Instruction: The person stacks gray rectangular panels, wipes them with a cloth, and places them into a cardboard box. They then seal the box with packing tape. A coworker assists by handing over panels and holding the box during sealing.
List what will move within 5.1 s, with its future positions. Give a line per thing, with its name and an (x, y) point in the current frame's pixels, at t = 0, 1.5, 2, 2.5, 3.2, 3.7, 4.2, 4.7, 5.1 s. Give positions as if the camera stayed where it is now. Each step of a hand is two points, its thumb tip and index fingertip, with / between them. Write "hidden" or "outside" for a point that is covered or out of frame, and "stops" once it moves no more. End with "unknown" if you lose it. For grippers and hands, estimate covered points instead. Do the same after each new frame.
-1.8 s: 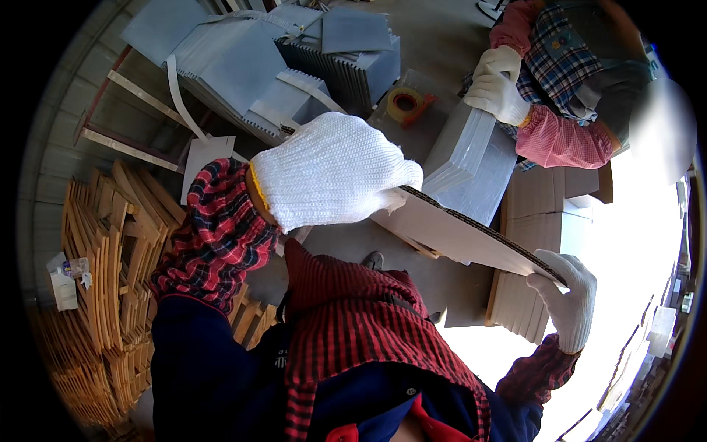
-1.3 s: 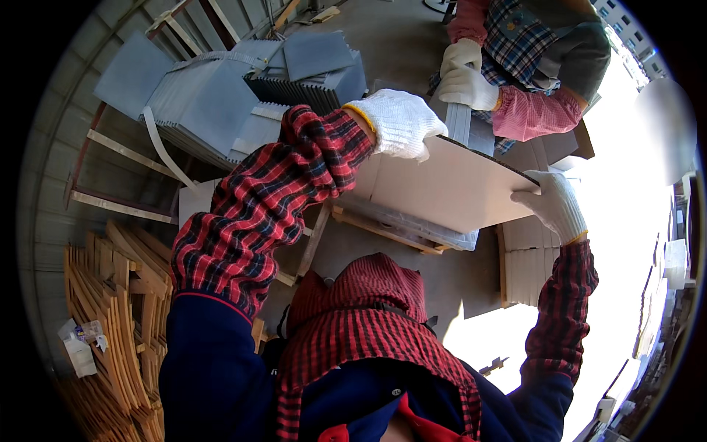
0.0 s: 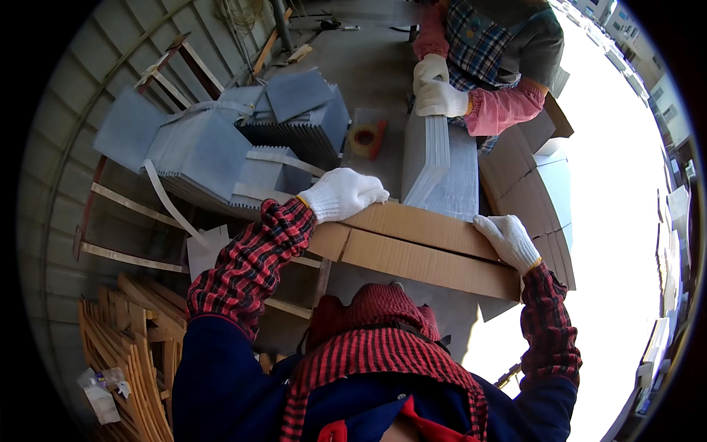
white cardboard box: (418, 245) (450, 198) (432, 196) (438, 216) (490, 289) (551, 307) (558, 269) (559, 236) (527, 212)
left hand: (380, 194)/(376, 193) (376, 224)/(360, 181) (377, 219)/(378, 206) (391, 209)/(445, 212) (452, 261)/(469, 289) (502, 312)/(510, 334) (503, 215)/(520, 221) (437, 114)/(451, 116) (455, 98)/(468, 104)
right hand: (478, 218)/(478, 227) (516, 221)/(526, 205) (499, 204)/(502, 196) (500, 216)/(497, 184) (516, 299)/(562, 298) (500, 374)/(496, 349) (506, 337)/(522, 329) (464, 309)/(474, 306) (439, 269)/(454, 268)

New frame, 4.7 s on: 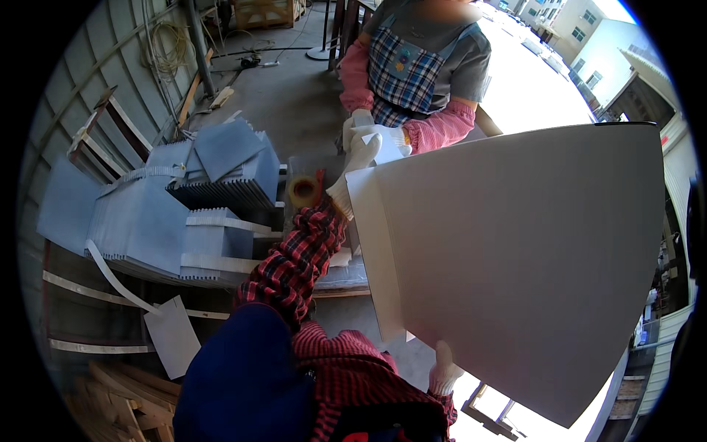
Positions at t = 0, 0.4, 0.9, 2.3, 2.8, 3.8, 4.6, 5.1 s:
white cardboard box: (514, 254) (480, 241) (453, 181) (392, 176) (383, 182) (383, 187) (363, 198) (370, 193)
small white cloth: (340, 257) (340, 257) (340, 257) (340, 257) (340, 257) (306, 259) stops
left hand: (375, 161)/(388, 159) (390, 140)/(403, 142) (377, 111)/(377, 116) (388, 77)/(382, 86) (380, 104)/(373, 112) (387, 109)/(387, 107) (375, 135)/(378, 136) (376, 133)/(379, 133)
right hand: (438, 339)/(446, 333) (404, 309)/(418, 305) (385, 250)/(395, 248) (372, 238)/(394, 240) (374, 245)/(390, 246) (307, 275)/(306, 260) (387, 206)/(389, 197) (393, 206)/(401, 202)

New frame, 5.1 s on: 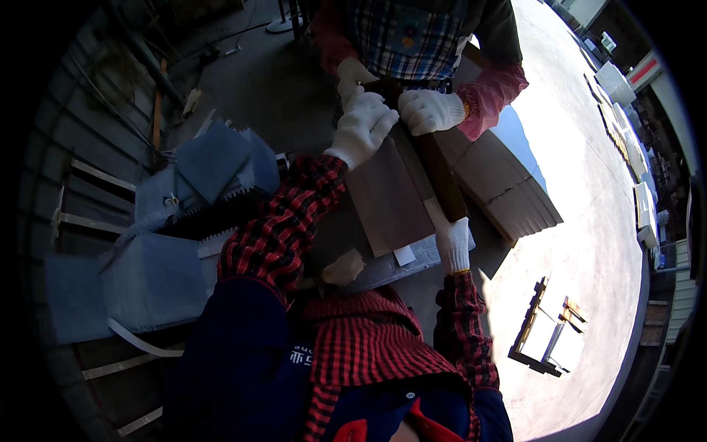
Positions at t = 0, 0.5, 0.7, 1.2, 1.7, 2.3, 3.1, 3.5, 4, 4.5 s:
white cardboard box: (398, 188) (411, 192) (408, 191) (411, 194) (387, 184) (377, 162) stops
red tape dispenser with tape roll: (319, 189) (319, 189) (319, 189) (319, 189) (319, 189) (334, 194) (387, 249) (432, 262) (415, 257) (419, 259)
left hand: (391, 117)/(393, 114) (409, 137)/(393, 107) (402, 142)/(392, 115) (381, 137)/(379, 127) (342, 210)/(353, 200) (287, 309)/(292, 304) (317, 223)/(339, 221) (396, 239)/(411, 226) (392, 229)/(394, 219) (389, 240)/(392, 239)
right hand: (431, 202)/(435, 191) (434, 215)/(436, 200) (445, 219)/(444, 200) (420, 225)/(434, 194) (421, 220)/(423, 197) (329, 191)/(345, 173) (399, 262)/(406, 206) (444, 274)/(455, 221) (427, 271)/(433, 217) (438, 273)/(438, 218)

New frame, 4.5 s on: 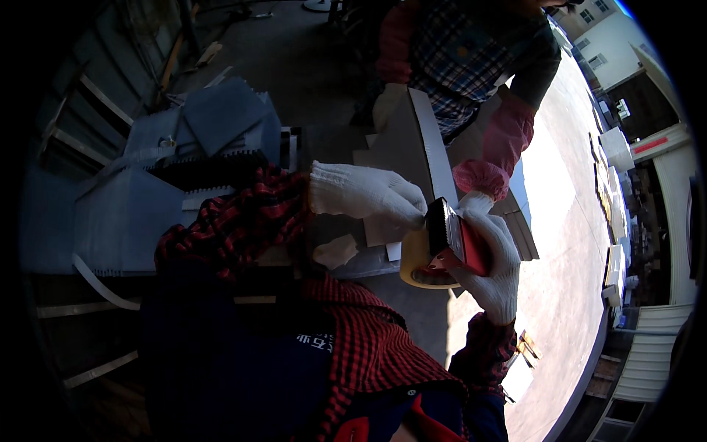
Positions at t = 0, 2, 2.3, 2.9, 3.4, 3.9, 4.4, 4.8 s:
white cardboard box: (409, 155) (409, 155) (409, 155) (409, 155) (409, 155) (409, 155) (413, 205) (416, 184)
red tape dispenser with tape roll: (442, 248) (448, 153) (444, 151) (441, 154) (453, 186) (469, 309) (439, 297) (407, 309)
left hand: (422, 223)/(415, 226) (404, 84)/(410, 82) (406, 101)/(413, 103) (385, 117)/(403, 89) (373, 121)/(394, 100) (404, 165)/(449, 166) (424, 226)/(445, 199) (429, 232)/(450, 211)
right hand: (452, 265)/(466, 215) (438, 196)/(460, 160) (428, 195)/(452, 160) (435, 191)/(456, 161) (440, 210)/(456, 178) (443, 328)/(469, 294) (416, 315)/(434, 286) (399, 320)/(396, 304)

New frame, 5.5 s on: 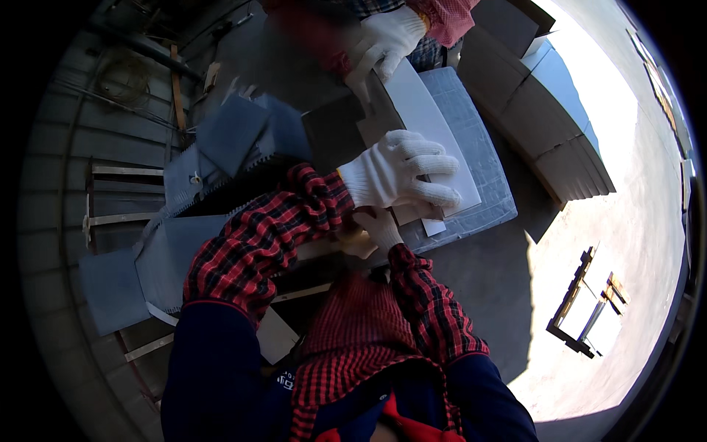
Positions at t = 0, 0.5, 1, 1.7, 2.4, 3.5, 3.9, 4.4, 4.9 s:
white cardboard box: (414, 133) (420, 137) (449, 143) (432, 158) (397, 145) (424, 150) (422, 151) (425, 147) (431, 134)
red tape dispenser with tape roll: (356, 238) (357, 229) (358, 219) stops
stack of gray panels: hidden hidden hidden hidden (416, 135) (437, 133) hidden hidden hidden
left hand: (431, 204)/(446, 195) (451, 222)/(461, 192) (417, 202)/(445, 225) (416, 211)/(414, 205) (490, 217)/(443, 210) (479, 197)/(465, 168) (473, 176)/(468, 150) (449, 148)/(415, 132) (419, 142)/(423, 132)
right hand: (355, 218)/(360, 210) (478, 235)/(486, 222) (456, 166)/(488, 112) (513, 160)/(501, 154) (458, 211)/(454, 208) (472, 204)/(463, 202) (482, 161)/(467, 140) (469, 170)/(465, 127) (454, 169)/(453, 128)

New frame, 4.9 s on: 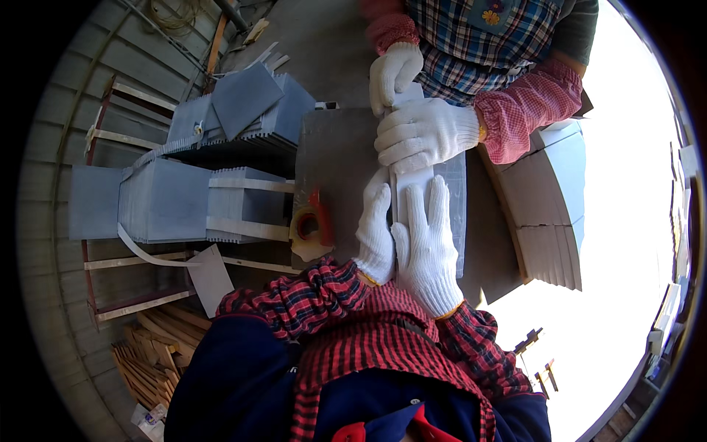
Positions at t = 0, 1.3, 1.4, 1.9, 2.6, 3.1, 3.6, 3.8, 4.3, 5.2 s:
white cardboard box: (409, 177) (410, 189) (409, 187) (389, 205) (377, 180) stops
red tape dispenser with tape roll: (312, 223) hidden hidden (327, 310) (340, 355) (334, 357) (318, 386) (316, 353) (315, 212) (299, 215)
left hand: (377, 188)/(393, 176) (415, 231)/(443, 242) (409, 233)/(442, 243) (414, 248)/(457, 231) (366, 271)/(335, 331) (347, 314)/(344, 338) (330, 233)/(315, 239) (351, 106)/(351, 113) (394, 76)/(392, 76) (366, 102)/(377, 72)
right hand: (398, 228)/(413, 188) (322, 234)/(339, 222) (324, 230)/(340, 218) (353, 316)/(368, 289) (383, 364)/(408, 362) (384, 363)/(404, 365) (351, 408)/(386, 397) (364, 378)/(404, 355) (365, 234)/(413, 195) (352, 233)/(392, 194)

